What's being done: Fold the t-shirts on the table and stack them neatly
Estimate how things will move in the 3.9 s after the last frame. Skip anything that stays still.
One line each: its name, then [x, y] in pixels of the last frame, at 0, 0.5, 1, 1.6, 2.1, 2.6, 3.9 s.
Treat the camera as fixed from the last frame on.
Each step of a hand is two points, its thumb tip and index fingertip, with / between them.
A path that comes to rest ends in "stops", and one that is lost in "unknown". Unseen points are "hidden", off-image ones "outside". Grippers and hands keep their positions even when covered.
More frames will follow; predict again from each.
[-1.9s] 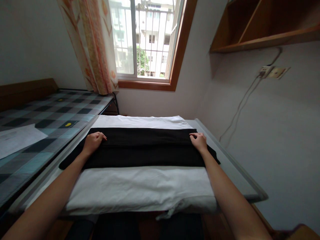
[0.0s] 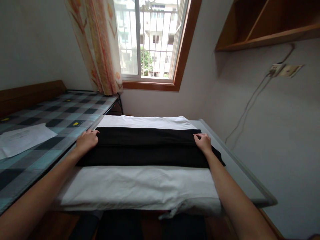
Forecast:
black t-shirt: [148, 147] [148, 147] [148, 147] [149, 146] [154, 146] [159, 147] [151, 147]
left hand: [96, 137]/[98, 133] [97, 138]/[90, 139] [97, 138]/[89, 139] [93, 139]/[89, 137] [129, 132]/[127, 125] [130, 130]/[127, 132] [88, 140]/[83, 141]

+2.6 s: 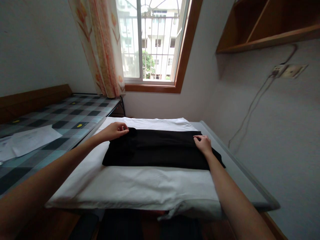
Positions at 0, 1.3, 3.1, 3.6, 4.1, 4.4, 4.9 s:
black t-shirt: [159, 148] [152, 148] [152, 147] [152, 147] [151, 148] [152, 148] [162, 149]
left hand: [130, 131]/[127, 133] [91, 141]/[86, 142] unknown

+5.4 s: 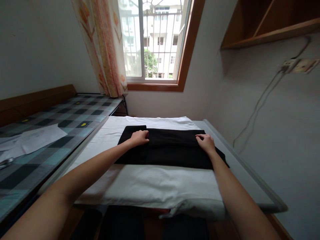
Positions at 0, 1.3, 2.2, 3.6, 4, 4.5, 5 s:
left hand: [147, 140]/[147, 137] [148, 139]/[147, 139] [149, 140]/[148, 140] [149, 141]/[150, 132] [149, 141]/[149, 130] [150, 141]/[148, 131] [148, 139]/[147, 133]
right hand: [197, 137]/[195, 136] [197, 137]/[195, 136] [197, 137]/[195, 136] [197, 137]/[195, 136] [190, 133]/[190, 129] [156, 137]/[159, 129] [172, 133]/[172, 130]

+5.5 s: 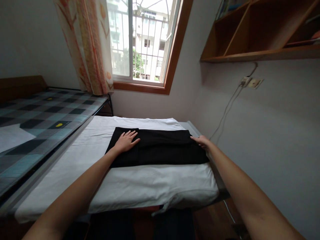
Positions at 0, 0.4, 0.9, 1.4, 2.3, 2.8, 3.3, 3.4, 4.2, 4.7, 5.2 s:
black t-shirt: [156, 147] [156, 147] [156, 146] [151, 147] [144, 144] [142, 144] [142, 143] [142, 143] [141, 144] stops
right hand: [190, 136]/[194, 140] [192, 140]/[196, 142] [193, 144]/[194, 144] [177, 133]/[175, 130] [161, 126]/[162, 128] [160, 123]/[160, 125] [154, 126]/[154, 126] [154, 124]/[154, 124] [153, 126]/[152, 125] [166, 122]/[162, 123] [170, 130]/[167, 130]

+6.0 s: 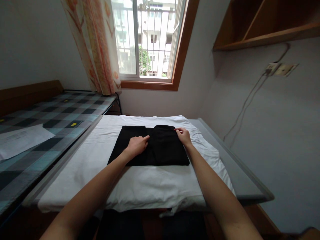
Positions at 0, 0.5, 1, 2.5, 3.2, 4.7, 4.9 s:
left hand: [147, 142]/[147, 140] [146, 140]/[146, 138] [149, 140]/[149, 140] [157, 161]/[160, 160] [161, 158]/[161, 143] [139, 133]/[137, 131] [129, 131]/[123, 131]
right hand: [177, 130]/[174, 130] [176, 130]/[173, 130] [176, 131]/[174, 131] [154, 124]/[155, 125] [159, 132]/[158, 128] [172, 132]/[177, 140] [172, 137]/[175, 140]

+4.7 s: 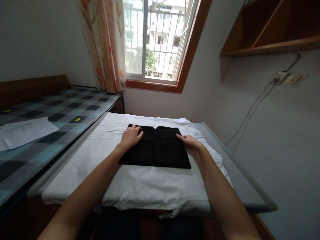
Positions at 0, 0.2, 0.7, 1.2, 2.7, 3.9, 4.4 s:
black t-shirt: [154, 146] [154, 146] [161, 144] [161, 144] [144, 143] stops
left hand: [143, 133]/[141, 131] [133, 130]/[127, 130] [136, 133]/[132, 129] [136, 134]/[135, 131] [138, 131]/[134, 135] [150, 141]/[150, 132] [148, 136]/[146, 130]
right hand: [176, 135]/[180, 142] [176, 139]/[179, 142] [183, 138]/[184, 136] [181, 136]/[184, 135] [152, 139]/[151, 131] [153, 138]/[151, 131] [156, 136]/[153, 131]

